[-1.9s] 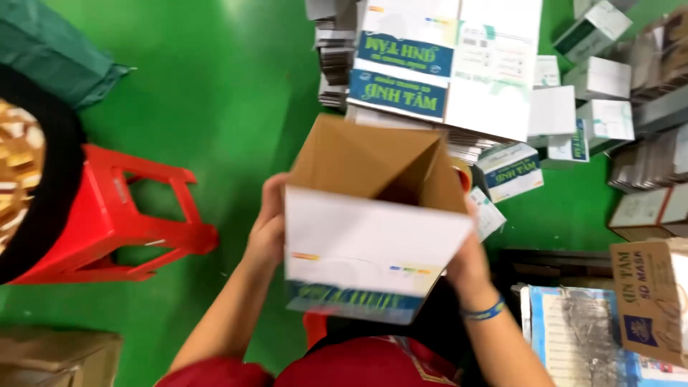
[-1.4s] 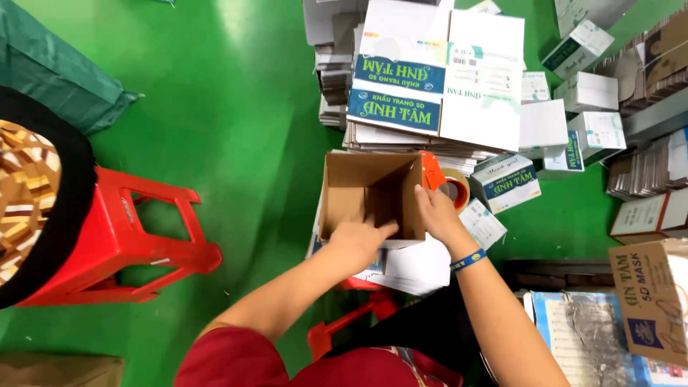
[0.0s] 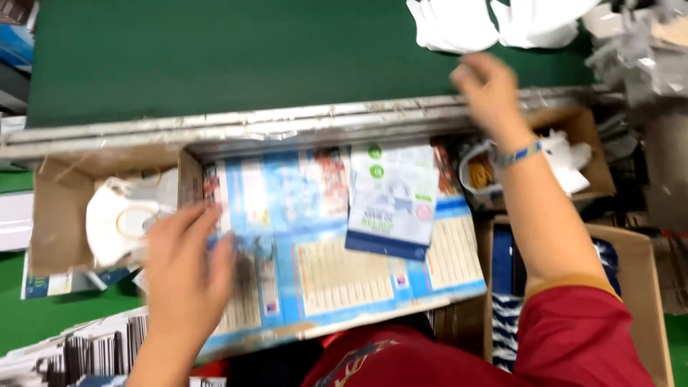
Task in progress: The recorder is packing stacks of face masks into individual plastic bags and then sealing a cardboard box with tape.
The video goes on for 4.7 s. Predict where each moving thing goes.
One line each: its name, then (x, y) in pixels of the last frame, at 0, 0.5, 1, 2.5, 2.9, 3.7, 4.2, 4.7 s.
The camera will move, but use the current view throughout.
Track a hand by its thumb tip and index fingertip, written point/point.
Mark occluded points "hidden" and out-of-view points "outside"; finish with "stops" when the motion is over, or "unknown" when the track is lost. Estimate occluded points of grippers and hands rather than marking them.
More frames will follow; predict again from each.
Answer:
stack of white face masks: (454, 26) (396, 39) (365, 157) (375, 322) (368, 319) (330, 285) hidden hidden
white and blue plastic mask bag: (391, 210) (391, 210) (391, 210) (378, 216) (383, 228) (378, 243) (375, 343) (380, 350)
left hand: (230, 239)/(219, 210) (394, 48)/(368, 41) (347, 176)/(350, 140) (369, 315)/(367, 278) (362, 311)/(361, 288) (334, 274)/(339, 260) (367, 358)/(370, 344) (360, 353)/(354, 346)
right hand: (457, 75)/(462, 60) (418, 83)/(422, 66) (377, 176)/(366, 149) (381, 245)/(387, 245) (373, 246)/(363, 243) (349, 293)/(346, 264) (380, 350)/(383, 330) (390, 337)/(391, 335)

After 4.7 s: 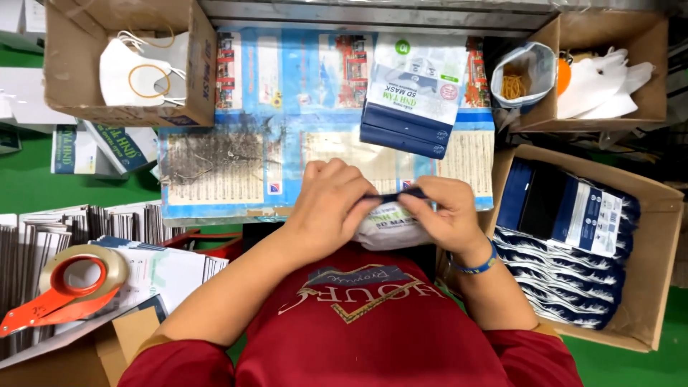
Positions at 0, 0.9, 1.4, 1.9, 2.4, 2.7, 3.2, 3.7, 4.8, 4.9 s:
stack of white face masks: outside outside outside outside outside (384, 128) (357, 186) (365, 182) (358, 223) (385, 202)
white and blue plastic mask bag: (393, 220) (389, 188) (277, 90) (270, 86) stops
left hand: (375, 205)/(370, 199) (347, 177)/(331, 175) (281, 62)/(272, 9) outside outside (347, 143)/(358, 52) (348, 189)/(331, 120) (353, 190)/(346, 146) (341, 205)/(356, 170) (375, 191)/(388, 138)
right hand: (407, 203)/(409, 204) (429, 169)/(424, 164) outside outside outside (410, 151)/(388, 129) (360, 188)/(360, 159) (363, 190)/(365, 145) (405, 141)/(403, 130) (398, 139)/(396, 130)

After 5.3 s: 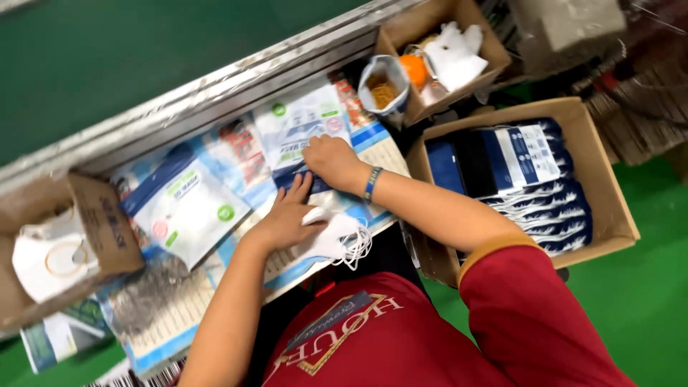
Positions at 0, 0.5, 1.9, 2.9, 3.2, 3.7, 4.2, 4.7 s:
stack of white face masks: (335, 236) (304, 215) hidden hidden hidden hidden hidden hidden
white and blue plastic mask bag: (303, 138) (306, 134) (309, 270) (292, 266) (229, 213) (184, 184) (172, 193) (172, 193)
left hand: (326, 232)/(326, 215) (285, 216)/(290, 202) (282, 285)/(281, 279) (263, 267)/(248, 270) (179, 238)/(177, 230) (152, 185)/(109, 158) (191, 265)/(169, 245) (167, 91)/(146, 83)
right hand: (314, 162)/(314, 158) (308, 157)/(299, 154) (324, 262)/(310, 250) (317, 235)/(313, 234) (259, 166)/(259, 168) (194, 141)/(198, 114) (248, 14)/outside (213, 8)/outside

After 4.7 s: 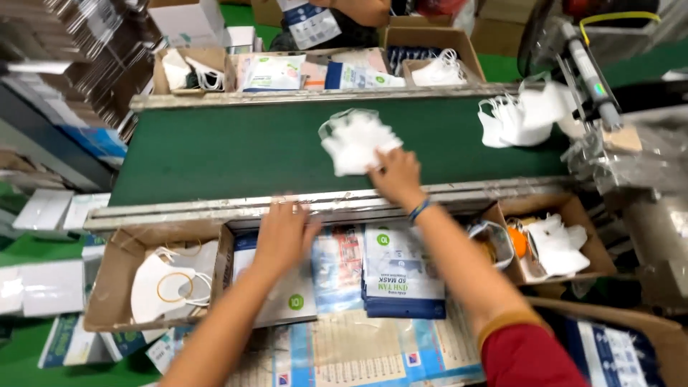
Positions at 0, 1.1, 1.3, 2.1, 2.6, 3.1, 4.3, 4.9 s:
stack of white face masks: (359, 143) outside outside outside outside outside hidden hidden
white and blue plastic mask bag: (403, 271) (403, 271) (403, 271) (403, 271) (394, 283) (404, 305) outside outside
left hand: (319, 223)/(307, 211) outside/(346, 359) outside/(353, 372) outside outside/(394, 335) outside/(387, 345) outside outside
right hand: (369, 170)/(377, 152) outside/(368, 365) outside/(372, 373) outside (403, 340)/(406, 335) (412, 323)/(398, 318) outside (403, 374)/(399, 361)

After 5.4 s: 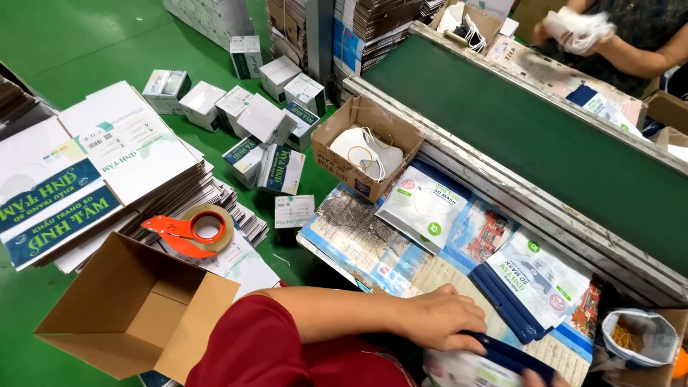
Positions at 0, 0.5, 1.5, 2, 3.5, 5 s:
stack of white face masks: hidden outside outside (581, 161) (475, 308) (463, 306)
white and blue plastic mask bag: (484, 363) (498, 356) (433, 204) stops
left hand: (474, 355)/(466, 339) (469, 326)/(478, 299) (447, 236)/(455, 217) (499, 194)/(489, 171) (447, 307)/(461, 265) (450, 306)/(467, 270)

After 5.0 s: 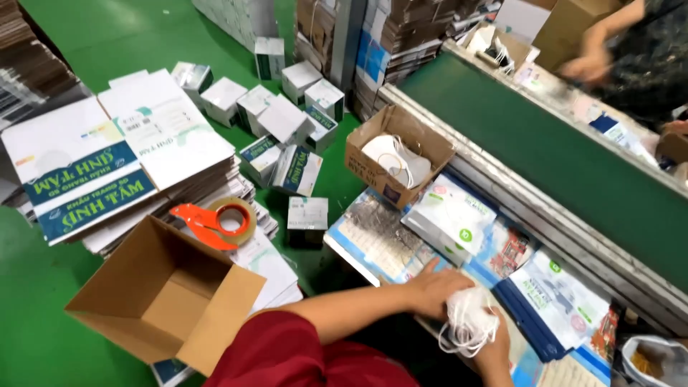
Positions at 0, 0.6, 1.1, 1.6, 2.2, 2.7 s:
stack of white face masks: (469, 319) (484, 295) (460, 310) (474, 381) (492, 320) hidden
white and blue plastic mask bag: (554, 301) (554, 301) (554, 301) (549, 310) (570, 311) (521, 339)
left hand: (452, 319)/(472, 284) (462, 292)/(463, 259) (458, 322)/(455, 295) (476, 373)/(483, 355) (490, 316)/(493, 311) (474, 320)/(481, 334)
right hand: (457, 327)/(473, 312) (432, 355)/(438, 338) (542, 355)/(546, 344) (528, 336)/(540, 329) (533, 327)/(529, 315) (464, 333)/(478, 303)

